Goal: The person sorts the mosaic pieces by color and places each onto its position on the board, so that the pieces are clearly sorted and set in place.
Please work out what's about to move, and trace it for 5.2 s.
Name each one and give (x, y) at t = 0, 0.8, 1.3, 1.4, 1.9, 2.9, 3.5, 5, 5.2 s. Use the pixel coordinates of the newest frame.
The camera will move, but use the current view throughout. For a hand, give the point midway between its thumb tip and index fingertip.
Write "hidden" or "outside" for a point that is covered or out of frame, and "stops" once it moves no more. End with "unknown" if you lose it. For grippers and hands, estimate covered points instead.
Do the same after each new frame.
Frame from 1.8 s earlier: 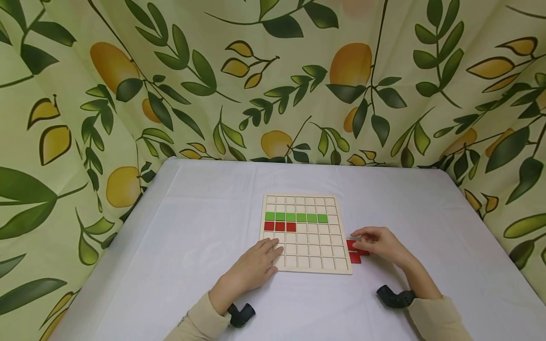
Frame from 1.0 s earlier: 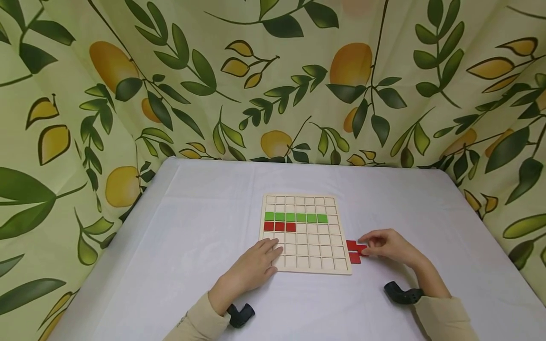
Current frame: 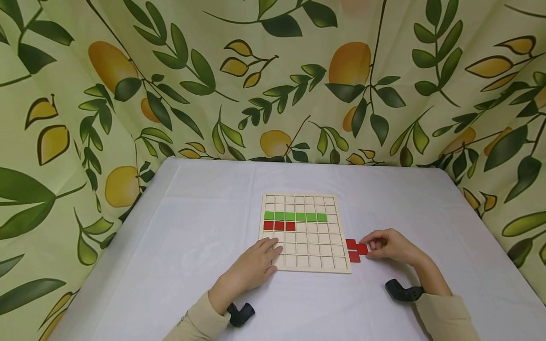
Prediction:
red square tile: (363, 249) (363, 249) (363, 246) (362, 245) (357, 240) (343, 235) (336, 231) (319, 228) (317, 228)
right hand: (368, 253) (369, 253) (368, 250) (367, 249) (363, 244) (350, 240) (342, 236) (325, 232) (321, 231)

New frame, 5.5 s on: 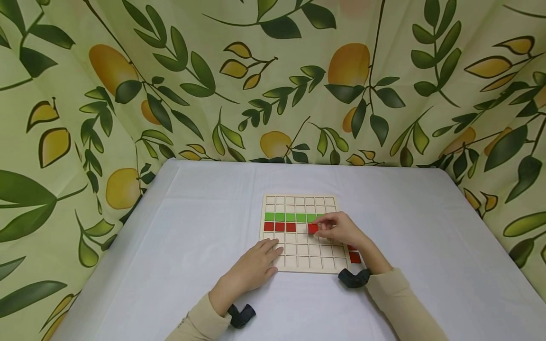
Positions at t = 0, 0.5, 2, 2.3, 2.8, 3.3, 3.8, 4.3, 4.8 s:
red square tile: (313, 228) (308, 227) (303, 226) stops
right hand: (318, 232) (312, 231) (306, 229) (306, 229) (305, 229) (305, 230) (306, 230) (310, 230) (315, 232)

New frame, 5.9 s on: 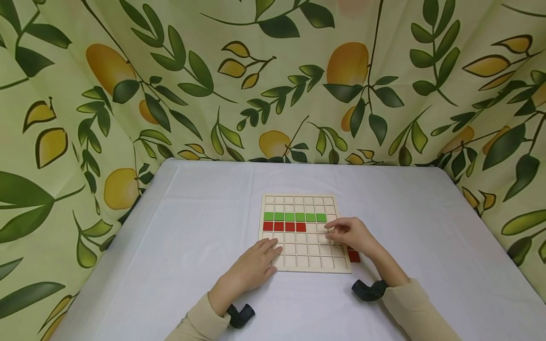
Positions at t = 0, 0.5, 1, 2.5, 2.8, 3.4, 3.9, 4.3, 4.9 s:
right hand: (330, 235) (333, 236) (339, 239) (352, 243) (353, 245) (355, 245) (357, 246) (357, 246) (354, 242)

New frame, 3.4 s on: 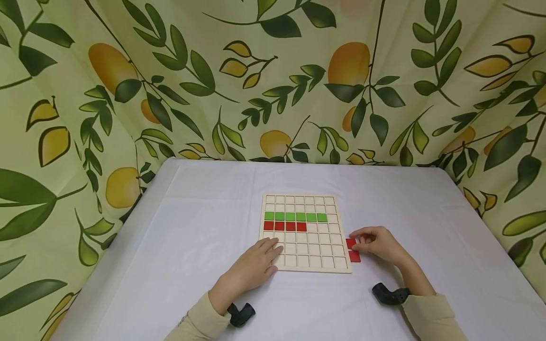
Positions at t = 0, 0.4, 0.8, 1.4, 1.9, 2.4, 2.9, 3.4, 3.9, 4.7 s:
red square tile: (351, 243) (351, 243) (351, 242) (348, 238) (343, 237) (337, 238) (331, 238) (325, 235) (319, 232) (314, 229)
right hand: (356, 245) (357, 246) (358, 246) (355, 242) (348, 241) (343, 241) (336, 242) (330, 239) (324, 236) (320, 231)

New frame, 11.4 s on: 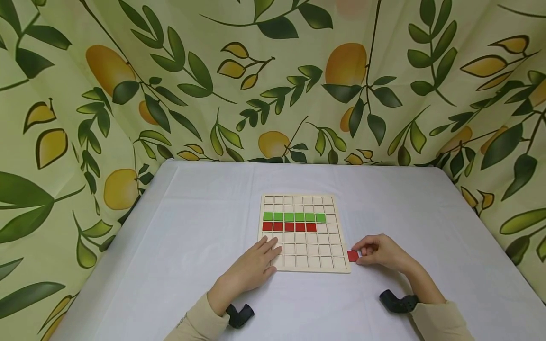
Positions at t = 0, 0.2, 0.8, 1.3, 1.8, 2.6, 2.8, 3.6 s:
red square tile: (353, 256) (353, 256) (352, 253) (351, 249) (347, 243) (340, 235) (339, 234) (331, 230)
right hand: (359, 260) (359, 260) (359, 258) (358, 253) (355, 247) (347, 240) (346, 238) (337, 234)

